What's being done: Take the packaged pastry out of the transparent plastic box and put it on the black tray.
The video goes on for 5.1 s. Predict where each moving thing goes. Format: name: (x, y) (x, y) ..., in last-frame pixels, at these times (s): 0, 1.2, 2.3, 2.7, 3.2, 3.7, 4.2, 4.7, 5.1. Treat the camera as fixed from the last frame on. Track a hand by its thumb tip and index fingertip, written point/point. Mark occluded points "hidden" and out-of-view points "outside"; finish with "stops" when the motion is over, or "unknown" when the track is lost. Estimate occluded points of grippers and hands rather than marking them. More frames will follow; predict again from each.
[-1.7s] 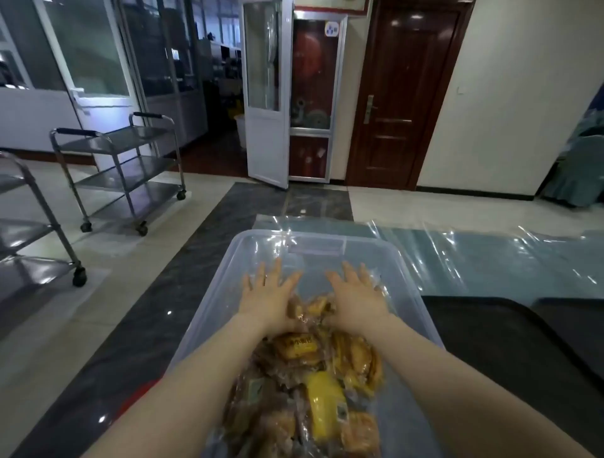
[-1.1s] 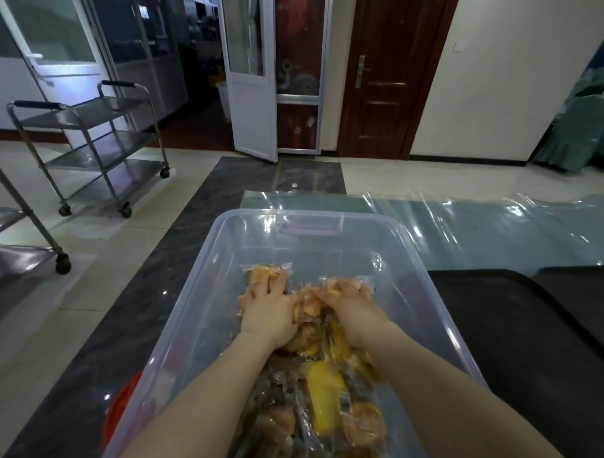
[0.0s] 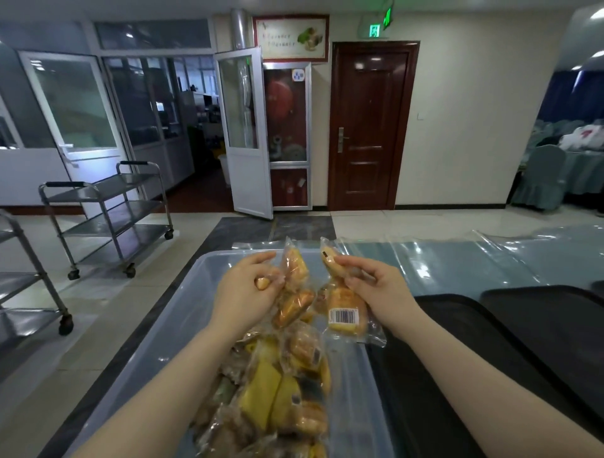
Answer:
bunch of wrapped golden buns: (291, 288) (475, 412) hidden hidden hidden hidden hidden (467, 428) (467, 428)
bunch of wrapped golden buns: (343, 302) (509, 398) (512, 393) stops
wrapped round golden bun: hidden hidden hidden (227, 303) (240, 308) (239, 311) (237, 289) (389, 299) (488, 345)
wrapped golden bun with barcode: hidden hidden (302, 346) (302, 346) (302, 346) (293, 333) (299, 286) (451, 328) (545, 371)
left hand: (283, 276)/(289, 278) (507, 419)/(457, 356) (275, 310)/(266, 274) (234, 313)/(231, 278) (246, 332)/(244, 284) (230, 307)/(238, 302) (229, 283)/(227, 279) (349, 280)/(345, 283) (459, 326)/(447, 326)
right hand: (347, 277)/(335, 257) (532, 385)/(513, 365) (307, 295)/(298, 279) (285, 326)/(281, 295) (310, 344)/(286, 300) (301, 341)/(287, 321) (285, 289)/(295, 259) (432, 318)/(447, 293) (529, 355)/(528, 337)

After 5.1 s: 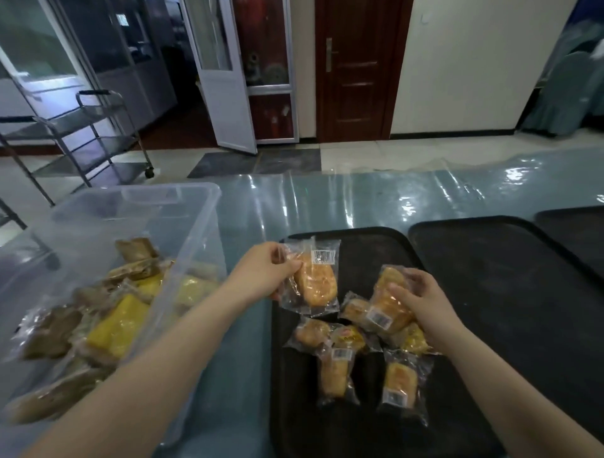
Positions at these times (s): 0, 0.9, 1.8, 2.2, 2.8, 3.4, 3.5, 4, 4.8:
wrapped round golden bun: (314, 279) (349, 331) stops
wrapped brown cake slice: hidden hidden hidden hidden (120, 300) (88, 256) (83, 250) (121, 219) (427, 259)
wrapped brown cake slice: hidden hidden hidden hidden hidden (108, 216) (103, 210) (123, 169) (406, 231)
wrapped bun with yellow label: hidden hidden hidden hidden hidden hidden hidden (53, 254) (458, 302)
wrapped yellow cake slices: (118, 326) (118, 326) (118, 326) (110, 348) (149, 293) (123, 239) (117, 234) (173, 201) (523, 267)
left hand: (300, 259)/(292, 260) (189, 266)/(194, 240) outside/(12, 287) (18, 296)/(35, 259) (68, 333)/(97, 280) (41, 256)/(35, 232) (39, 252)/(32, 225) (74, 222)/(50, 190) (447, 263)/(428, 249)
right hand: (387, 287)/(401, 269) (278, 265)/(268, 250) (55, 414)/(23, 367) (84, 328)/(91, 302) (135, 269)/(142, 260) (118, 229)/(127, 198) (111, 227)/(119, 196) (172, 201)/(188, 167) (548, 270)/(560, 249)

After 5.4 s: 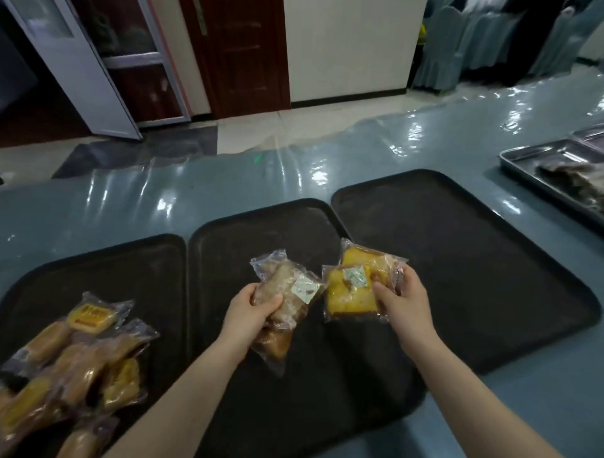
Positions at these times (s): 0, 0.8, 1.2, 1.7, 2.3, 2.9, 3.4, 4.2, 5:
wrapped brown cake slice: (291, 293) (368, 278) (368, 278) (368, 278) (368, 278) hidden hidden hidden hidden
wrapped brown cake slice: (274, 270) (291, 268) stops
wrapped bun with yellow label: (274, 342) (300, 303) (278, 329) (104, 435) outside stops
wrapped yellow cake slices: (359, 283) (431, 273) (429, 285) (429, 285) hidden hidden hidden hidden hidden
left hand: (281, 294)/(274, 286) (311, 296)/(316, 275) (280, 335)/(287, 311) (64, 453)/(55, 438) outside outside outside outside outside
right hand: (374, 282)/(382, 261) (438, 279)/(445, 282) (401, 323)/(403, 314) (195, 396)/(191, 388) outside outside outside outside outside

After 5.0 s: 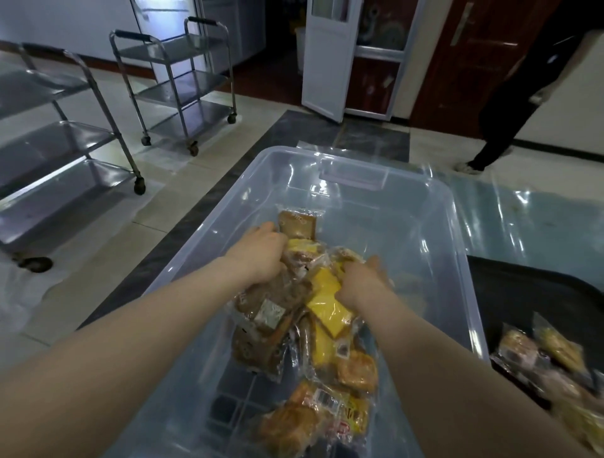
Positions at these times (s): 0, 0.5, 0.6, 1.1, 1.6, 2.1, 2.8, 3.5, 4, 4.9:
bunch of brown and yellow wrapped cakes: (272, 297) (295, 264) (297, 254) (305, 215) (303, 238) (303, 237) (287, 190) (518, 243) outside outside
bunch of wrapped yellow cakes: (330, 297) (345, 267) (343, 268) (330, 269) (338, 264) (349, 258) (362, 216) outside outside outside
left hand: (285, 264)/(282, 255) (290, 241)/(298, 230) (287, 231)/(296, 219) (297, 211)/(302, 183) (296, 271)/(307, 232) (277, 250)/(300, 227) (281, 200)/(276, 191) (534, 272)/(517, 253) outside outside
right hand: (348, 291)/(349, 278) (368, 246)/(362, 233) (371, 244)/(368, 208) (350, 284)/(350, 258) (319, 293)/(353, 246) (327, 281)/(350, 244) (365, 219)/(357, 209) outside outside outside

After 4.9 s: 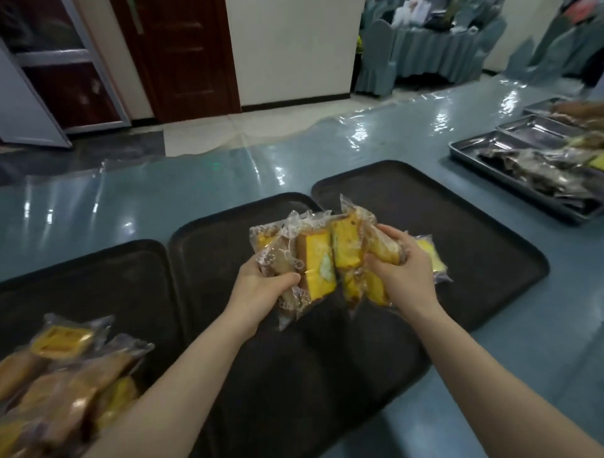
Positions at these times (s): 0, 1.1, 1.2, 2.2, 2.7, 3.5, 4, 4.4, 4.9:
wrapped brown cake slice: hidden (366, 277) (349, 285) (334, 307) stops
bunch of brown and yellow wrapped cakes: (297, 260) (366, 213) stops
bunch of wrapped yellow cakes: (363, 255) (418, 210) (429, 210) (422, 215) stops
left hand: (298, 279)/(293, 260) (398, 272)/(370, 240) (384, 286)/(361, 252) outside unknown
right hand: (363, 258)/(374, 228) (415, 210)/(410, 194) (409, 217)/(402, 202) outside unknown

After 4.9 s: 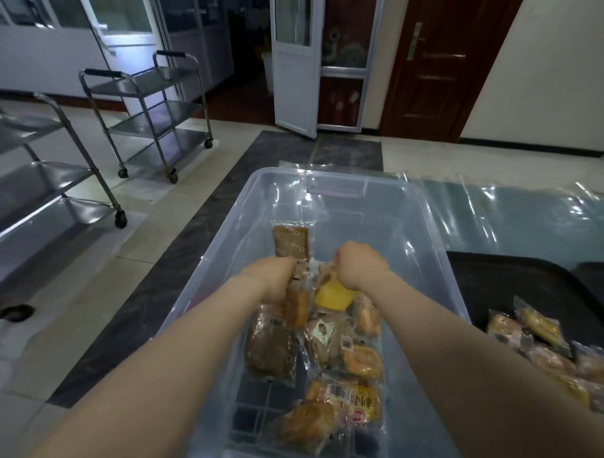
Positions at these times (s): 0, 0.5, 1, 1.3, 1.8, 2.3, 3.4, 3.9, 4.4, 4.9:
wrapped golden bun with barcode: (295, 302) (326, 251) (510, 268) outside (601, 355) (586, 379) (586, 379) (586, 379) hidden hidden
wrapped yellow cake slice: (334, 291) (383, 242) outside outside outside outside outside hidden hidden hidden
left hand: (281, 287)/(289, 277) (317, 250)/(319, 241) (514, 258)/(503, 244) outside outside outside outside outside outside (298, 353)/(300, 305)
right hand: (349, 267)/(341, 265) (399, 240)/(416, 235) outside outside outside outside outside outside outside (402, 332)/(397, 298)

